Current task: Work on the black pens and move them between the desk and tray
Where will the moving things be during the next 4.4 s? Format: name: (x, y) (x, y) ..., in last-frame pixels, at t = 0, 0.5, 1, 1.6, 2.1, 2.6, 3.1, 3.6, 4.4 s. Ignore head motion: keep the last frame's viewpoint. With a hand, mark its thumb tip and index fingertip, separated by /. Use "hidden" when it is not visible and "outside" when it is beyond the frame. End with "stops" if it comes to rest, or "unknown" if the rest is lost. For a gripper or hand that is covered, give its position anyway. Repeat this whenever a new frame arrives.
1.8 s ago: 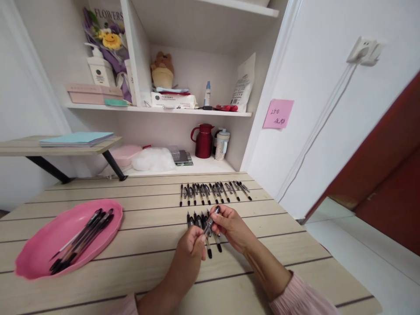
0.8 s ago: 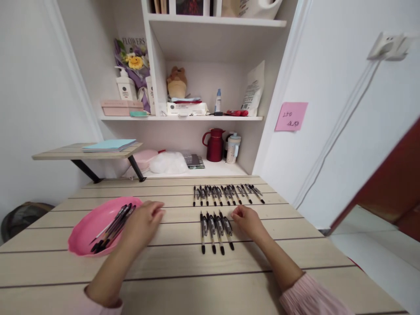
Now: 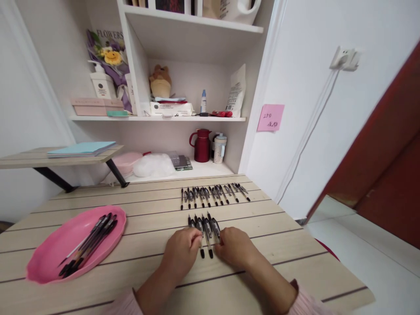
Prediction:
black gel pen: (214, 229) (197, 231) (188, 232) (192, 235) (208, 235) (210, 235) stops
left hand: (199, 238)/(204, 244) (203, 229)/(203, 228) (191, 230)/(193, 230) (196, 232)/(198, 233) (208, 240)/(212, 246) (208, 241)/(212, 245) (210, 242)/(212, 245) (211, 244)/(214, 244) (212, 243)/(214, 248)
right hand: (220, 246)/(222, 247) (207, 252)/(210, 258) (219, 235)/(218, 227) (231, 239)/(227, 233) (224, 210)/(222, 210) (219, 217)/(218, 220) (223, 214)/(218, 216) (225, 217)/(217, 214) (223, 220)/(222, 221)

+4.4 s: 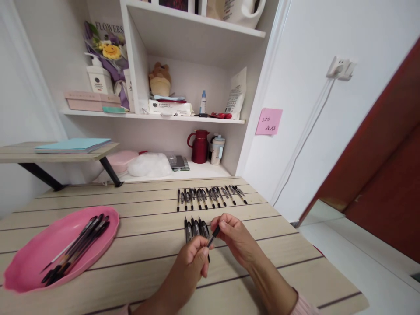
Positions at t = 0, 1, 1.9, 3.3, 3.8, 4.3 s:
black gel pen: (211, 241) (199, 231) (205, 231) (115, 212) (80, 235) hidden
clear pen cap with black clip: hidden (214, 225) (213, 214) (124, 200) (89, 223) hidden
left hand: (210, 248)/(212, 252) (199, 237)/(202, 236) (203, 241)/(205, 243) (109, 220)/(112, 224) (69, 248)/(70, 256) (145, 228)/(147, 228)
right hand: (222, 223)/(221, 224) (219, 228)/(217, 218) (213, 211)/(212, 208) (212, 223)/(212, 227) stops

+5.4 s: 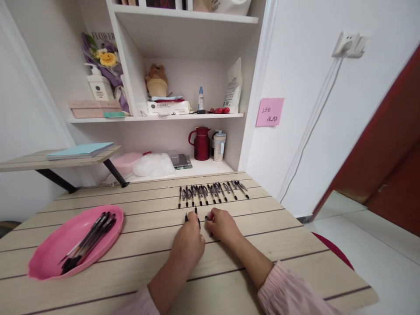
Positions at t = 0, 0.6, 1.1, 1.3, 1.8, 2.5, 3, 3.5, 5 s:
black gel pen: (198, 220) (188, 216) (202, 226) (204, 225) (203, 223) (202, 222) (205, 221) stops
left hand: (199, 236)/(198, 220) (190, 223)/(191, 218) (200, 235)/(206, 235) (202, 236)/(207, 235) (203, 233)/(206, 233) (204, 230)/(205, 232) (205, 230)/(208, 233) (207, 231)/(210, 232) (208, 229)/(213, 233)
right hand: (211, 224)/(210, 222) (225, 233)/(219, 229) (213, 195)/(213, 195) (214, 196)/(214, 195) (211, 200)/(212, 197) (209, 201)/(213, 208) (217, 199)/(212, 200) (215, 201)/(213, 203) (215, 204)/(209, 203)

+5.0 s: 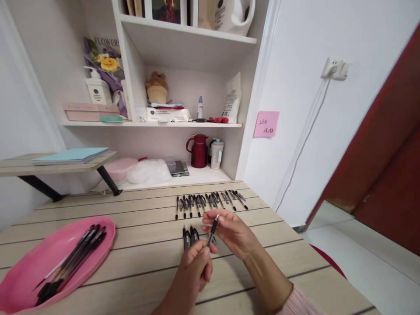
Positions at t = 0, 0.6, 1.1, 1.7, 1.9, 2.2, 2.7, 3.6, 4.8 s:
black gel pen: (211, 238) (209, 239) (208, 240) (196, 236) (197, 236) (205, 238) (203, 240) (133, 221) hidden
clear pen cap with black clip: (214, 240) (214, 240) (214, 240) (211, 238) (210, 228) (220, 207) (209, 223) (147, 207) hidden
left hand: (211, 246)/(215, 250) (210, 246)/(215, 251) (209, 245)/(213, 251) (199, 237)/(203, 242) (200, 238)/(204, 244) (206, 244)/(209, 251) (204, 245)/(209, 248) (126, 231)/(130, 227) (200, 262)/(198, 251)
right hand: (219, 218)/(212, 216) (220, 218)/(213, 217) (216, 220)/(214, 221) (208, 227)/(210, 226) (210, 231)/(211, 228) (224, 205)/(224, 203) (210, 219)/(207, 217) (208, 222)/(203, 225) (203, 235)/(200, 237)

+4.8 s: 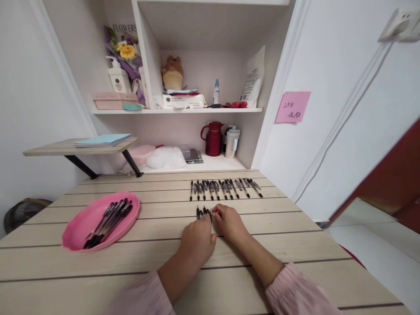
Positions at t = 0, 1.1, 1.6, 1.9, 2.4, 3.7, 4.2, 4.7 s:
black gel pen: (205, 213) (186, 205) (207, 220) (207, 220) (206, 222) (208, 221) (206, 221) (193, 209)
left hand: (212, 235)/(210, 227) (188, 213)/(189, 210) (205, 229)/(208, 233) (205, 229)/(207, 232) (209, 228)/(212, 225) (210, 228)/(215, 224) (208, 227)/(213, 225) (197, 215)/(199, 212)
right hand: (215, 215)/(212, 216) (217, 225)/(214, 217) (228, 195)/(227, 196) (222, 199)/(222, 202) (216, 205)/(220, 212) (221, 202)/(216, 205) (218, 205)/(217, 206) (210, 217)/(210, 209)

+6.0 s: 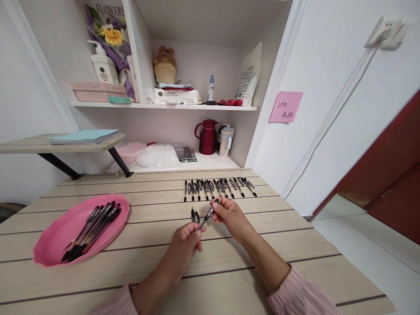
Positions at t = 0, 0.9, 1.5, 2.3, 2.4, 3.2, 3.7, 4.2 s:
black gel pen: (202, 224) (144, 199) hidden hidden hidden hidden hidden hidden
black gel pen: (193, 215) (193, 215) (193, 215) (183, 214) (187, 210) (186, 209) (183, 207) (193, 211)
clear pen cap with black clip: (211, 212) (155, 188) hidden hidden hidden hidden hidden hidden
left hand: (204, 231)/(206, 230) (141, 208)/(144, 203) (144, 219)/(147, 218) (185, 220)/(185, 209) (189, 215)/(190, 208) (197, 212)/(195, 211) (193, 212)/(194, 209) (196, 219)/(199, 214)
right hand: (213, 205)/(211, 206) (214, 202)/(211, 209) (207, 213)/(208, 218) (196, 229)/(194, 225) (200, 226)/(198, 226) (208, 219)/(205, 219) (210, 216)/(207, 218) (208, 215)/(206, 214)

